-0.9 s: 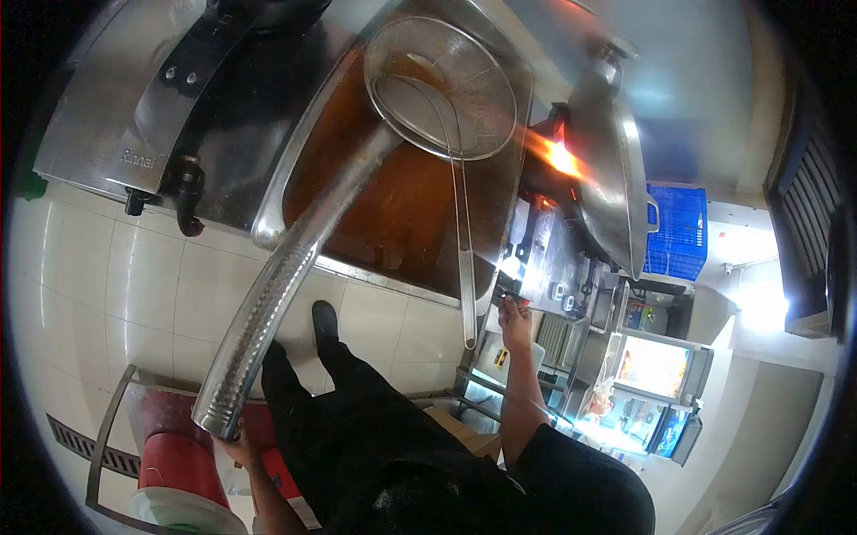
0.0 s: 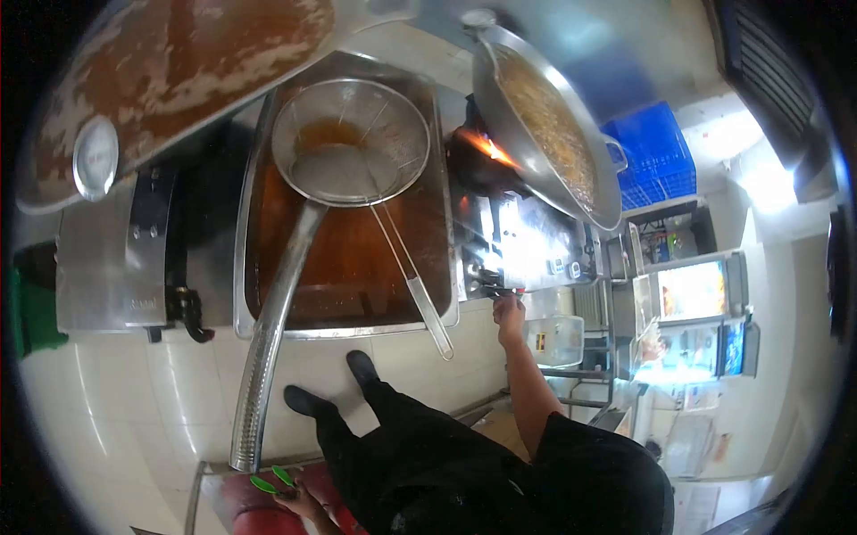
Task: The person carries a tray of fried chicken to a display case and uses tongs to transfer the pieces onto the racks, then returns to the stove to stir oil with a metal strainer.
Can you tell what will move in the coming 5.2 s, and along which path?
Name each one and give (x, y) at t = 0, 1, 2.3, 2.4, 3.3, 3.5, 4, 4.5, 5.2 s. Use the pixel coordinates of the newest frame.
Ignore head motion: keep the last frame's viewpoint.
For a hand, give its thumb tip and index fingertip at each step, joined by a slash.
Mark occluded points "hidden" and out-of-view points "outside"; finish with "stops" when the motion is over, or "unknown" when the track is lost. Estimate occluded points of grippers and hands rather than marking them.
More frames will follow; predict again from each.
green-tipped tongs: (279, 486) (238, 478) (252, 478) (256, 480) (268, 485) (260, 483) (248, 470) (277, 452) (279, 463)
left hand: (296, 480)/(274, 482) (275, 471)/(245, 471) (262, 475)/(248, 475) (274, 475)/(251, 479) (284, 475)/(261, 482) (276, 475)/(258, 482) (266, 460)/(236, 466) (291, 447)/(267, 447) (294, 460)/(271, 461)
right hand: (508, 288)/(501, 299) (512, 287)/(518, 286) (517, 286)/(509, 286) (517, 287)/(509, 287) (516, 283)/(507, 285) (502, 296)/(498, 297) (460, 400)/(467, 412) (471, 401)/(476, 402) (412, 403)/(418, 400)

